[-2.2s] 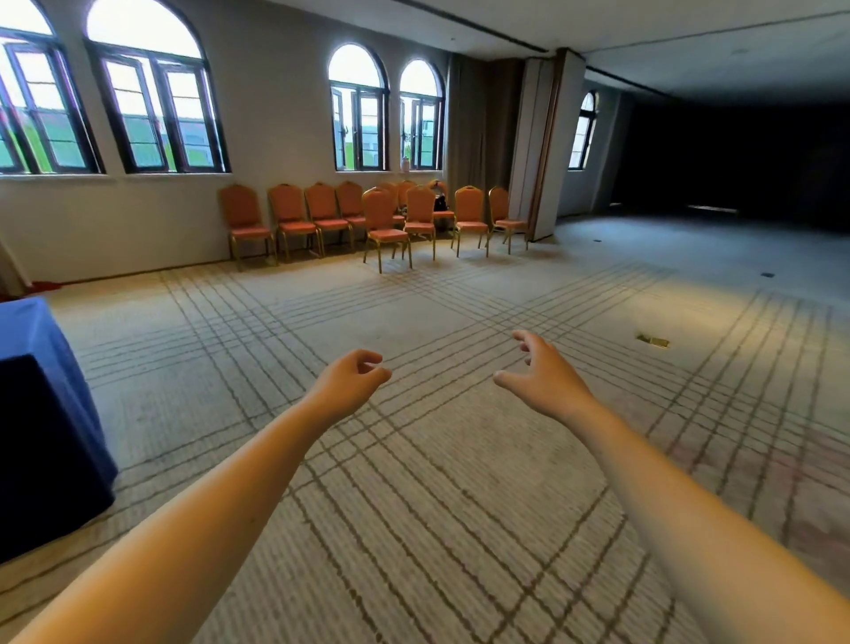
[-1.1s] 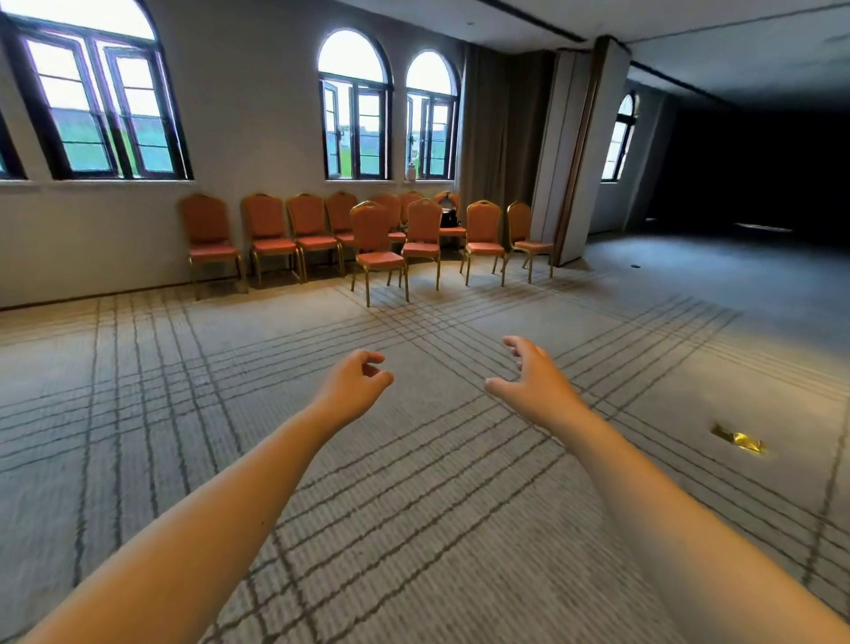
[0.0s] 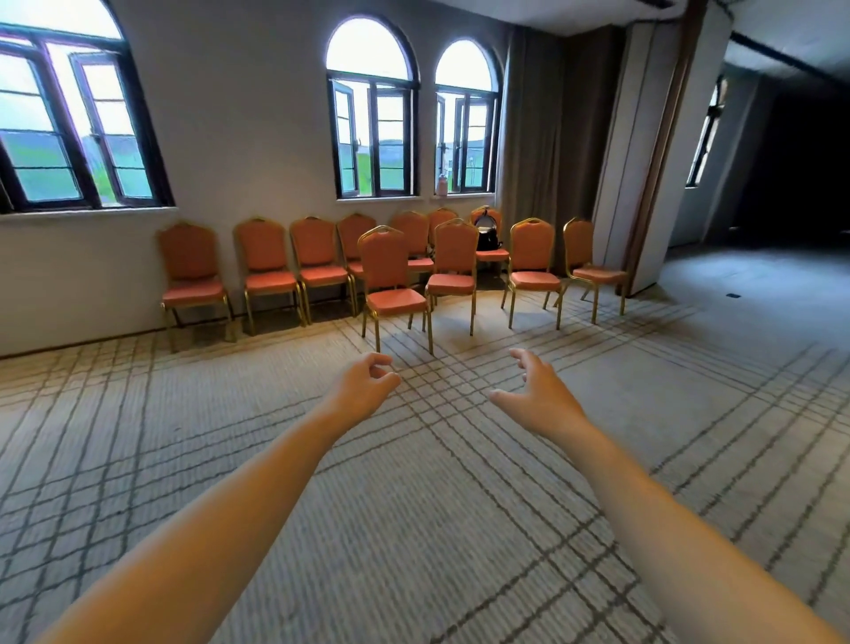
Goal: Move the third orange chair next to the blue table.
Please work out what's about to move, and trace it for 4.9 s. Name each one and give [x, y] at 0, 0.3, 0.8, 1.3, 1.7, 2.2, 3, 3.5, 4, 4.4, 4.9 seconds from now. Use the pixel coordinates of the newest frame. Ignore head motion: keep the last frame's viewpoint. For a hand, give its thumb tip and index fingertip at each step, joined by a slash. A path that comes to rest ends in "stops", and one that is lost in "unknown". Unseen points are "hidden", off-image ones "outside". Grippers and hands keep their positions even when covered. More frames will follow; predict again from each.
left hand: [398, 374]/[391, 363] [432, 323]/[423, 315] [456, 265]/[450, 262] [466, 239]/[459, 238] [455, 237]/[448, 237] [437, 236]/[432, 237] [404, 254]/[399, 257] [392, 264]/[388, 268] [394, 275]/[393, 279] [401, 297]/[402, 300] [396, 302]/[398, 309]
right hand: [487, 392]/[508, 347] [493, 332]/[506, 306] [493, 267]/[499, 250] [495, 239]/[497, 229] [481, 235]/[481, 225] [456, 234]/[457, 228] [418, 248]/[412, 245] [401, 256]/[393, 257] [392, 265]/[385, 269] [390, 282]/[384, 284] [386, 291]/[381, 293]

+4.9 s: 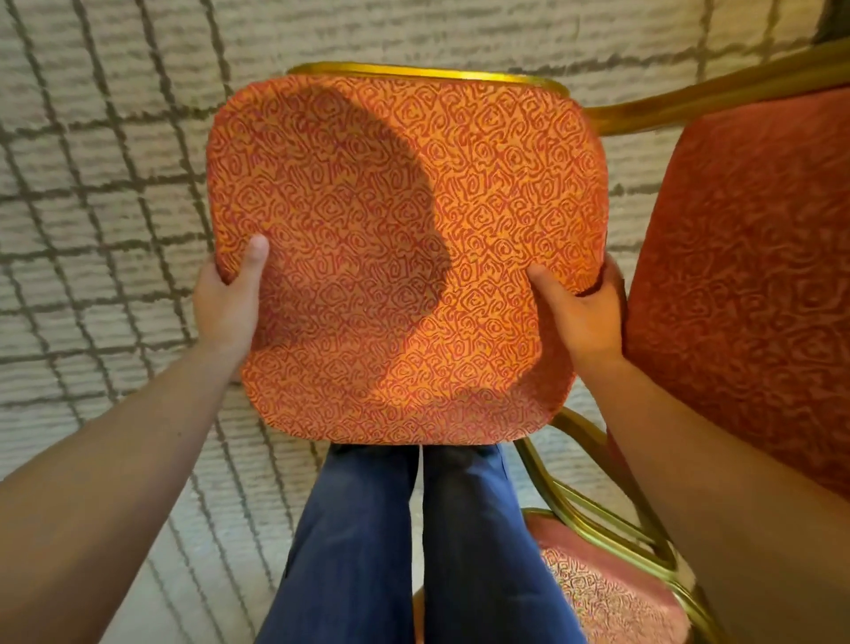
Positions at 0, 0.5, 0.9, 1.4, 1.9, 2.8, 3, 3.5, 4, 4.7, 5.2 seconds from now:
orange chair with gold frame: [491, 266] [485, 261] [501, 265] [713, 335] hidden hidden hidden hidden hidden hidden hidden
left hand: [259, 239]/[245, 240] [256, 237]/[248, 251] [234, 226]/[229, 251] unknown
right hand: [531, 270]/[582, 250] [531, 269]/[556, 256] [552, 266]/[559, 265] outside/[836, 238] unknown

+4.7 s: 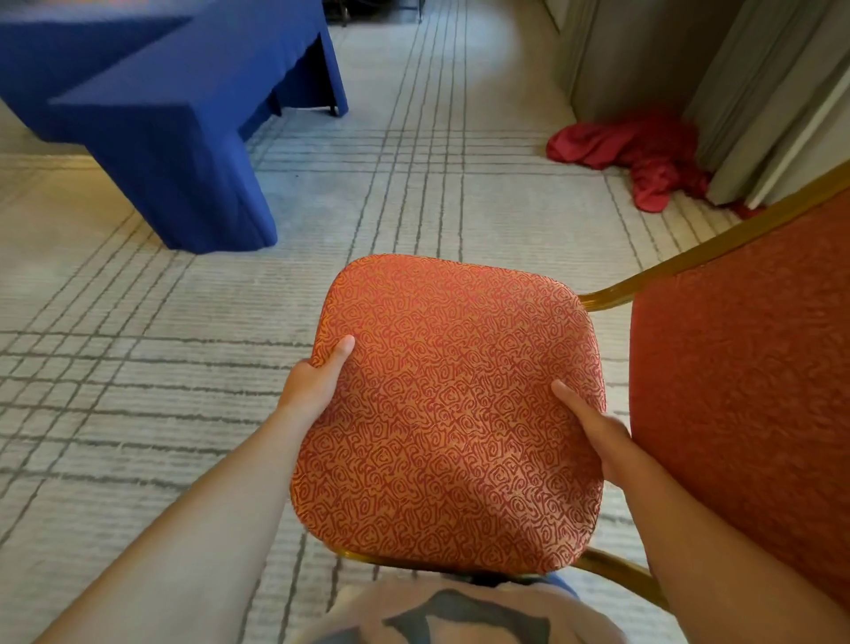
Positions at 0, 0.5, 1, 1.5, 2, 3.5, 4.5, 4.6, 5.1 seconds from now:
orange chair with gold frame: [521, 418] [486, 290] [457, 172] [453, 112] [419, 83] [385, 6] outside outside outside
left hand: [348, 333]/[337, 367] [363, 201]/[350, 245] [352, 90]/[347, 124] [371, 46]/[366, 79] [349, 22]/[346, 51] outside outside outside outside
right hand: [550, 383]/[553, 404] [500, 235]/[506, 270] [460, 114]/[471, 148] [454, 56]/[462, 86] [417, 40]/[425, 64] outside outside outside outside

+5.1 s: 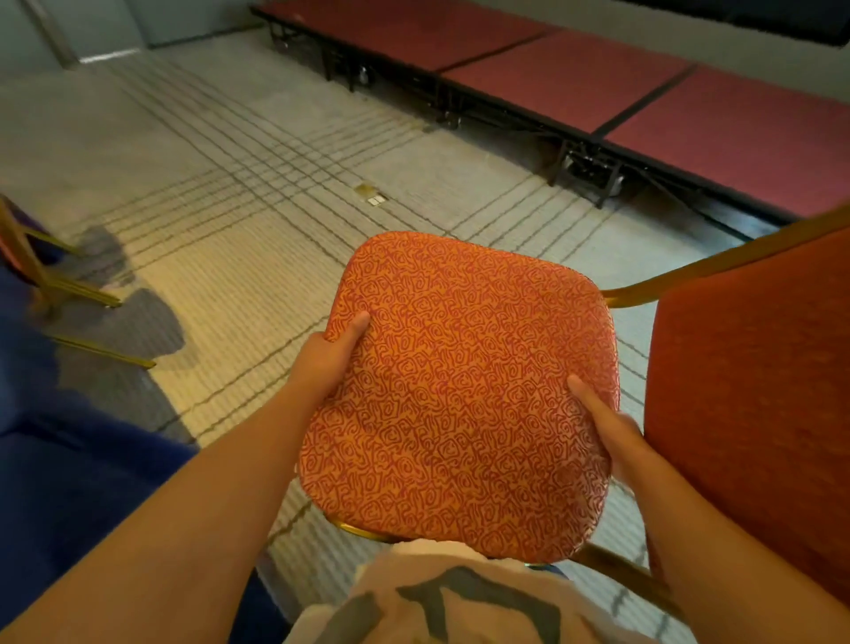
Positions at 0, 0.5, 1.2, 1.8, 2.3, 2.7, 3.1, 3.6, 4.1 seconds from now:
orange chair with gold frame: [531, 401] [394, 259] [207, 220] [199, 263] [213, 296] [221, 300] [233, 289] stops
left hand: [367, 310]/[358, 348] [244, 213]/[242, 258] [23, 193]/[48, 240] [67, 269]/[80, 294] [101, 313]/[109, 338] [114, 322]/[113, 347] [111, 263]/[109, 281] [84, 172]/[93, 189] [109, 138]/[107, 135]
right hand: [565, 381]/[566, 403] [400, 215]/[411, 238] [202, 188]/[219, 201] [193, 240]/[205, 246] [203, 271]/[225, 278] [212, 275]/[236, 270] [174, 243]/[179, 240] [148, 165]/[152, 160] [136, 123]/[119, 117]

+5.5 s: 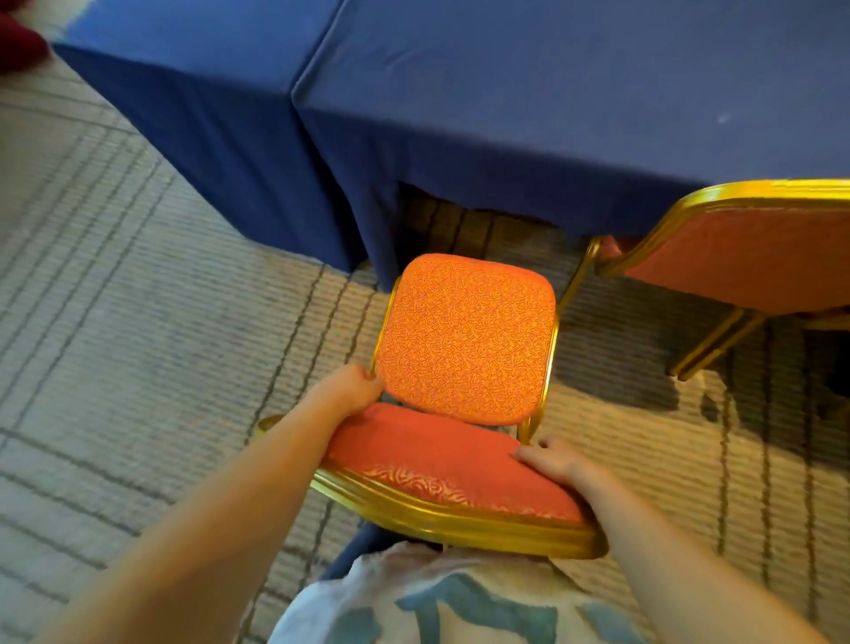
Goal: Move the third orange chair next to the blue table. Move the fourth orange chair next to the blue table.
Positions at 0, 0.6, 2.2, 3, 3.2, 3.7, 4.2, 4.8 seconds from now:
orange chair with gold frame: [458, 405] [454, 402] [501, 235] [502, 207] [502, 207] [502, 207] hidden hidden
left hand: [383, 380]/[371, 401] [371, 409]/[344, 405] [438, 166]/[414, 181] [457, 82]/[441, 94] [435, 67]/[433, 63] [112, 36]/[94, 24] outside outside
right hand: [515, 455]/[522, 456] [504, 441]/[522, 470] [565, 194]/[577, 222] [549, 94]/[548, 113] [515, 61]/[514, 60] [223, 32]/outside outside outside

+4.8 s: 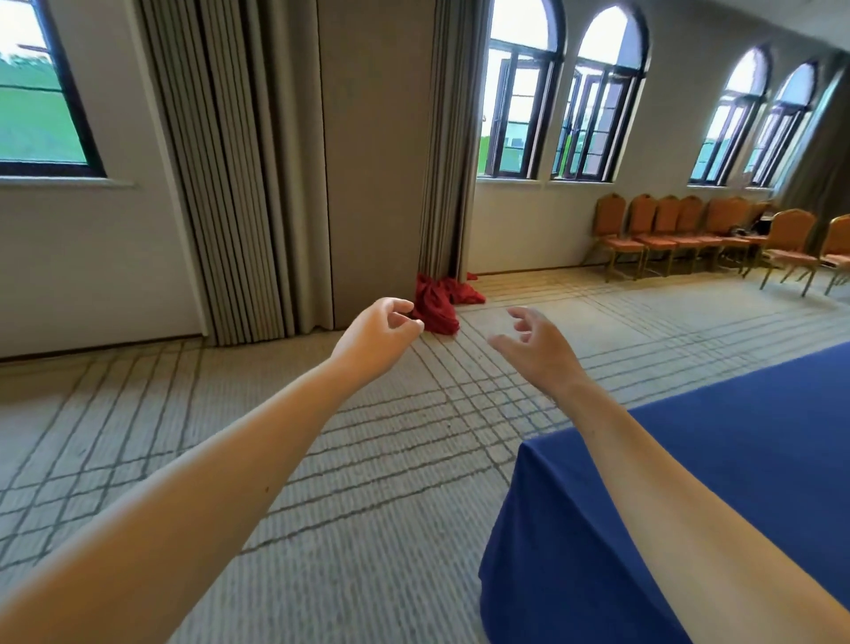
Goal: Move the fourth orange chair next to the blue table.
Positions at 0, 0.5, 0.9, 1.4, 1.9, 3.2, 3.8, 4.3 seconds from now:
left hand: [420, 319]/[414, 306] [414, 232]/[414, 226] [475, 218]/[476, 216] [539, 204]/[540, 202] [590, 192]/[592, 190] [716, 190]/[716, 190] [771, 195]/[771, 194] [784, 194]/[783, 194]
right hand: [488, 334]/[507, 308] [456, 244]/[478, 232] [509, 231]/[528, 224] [570, 212]/[587, 208] [613, 197]/[631, 192] [733, 198]/[748, 193] [792, 197]/[807, 192] [801, 198]/[814, 191]

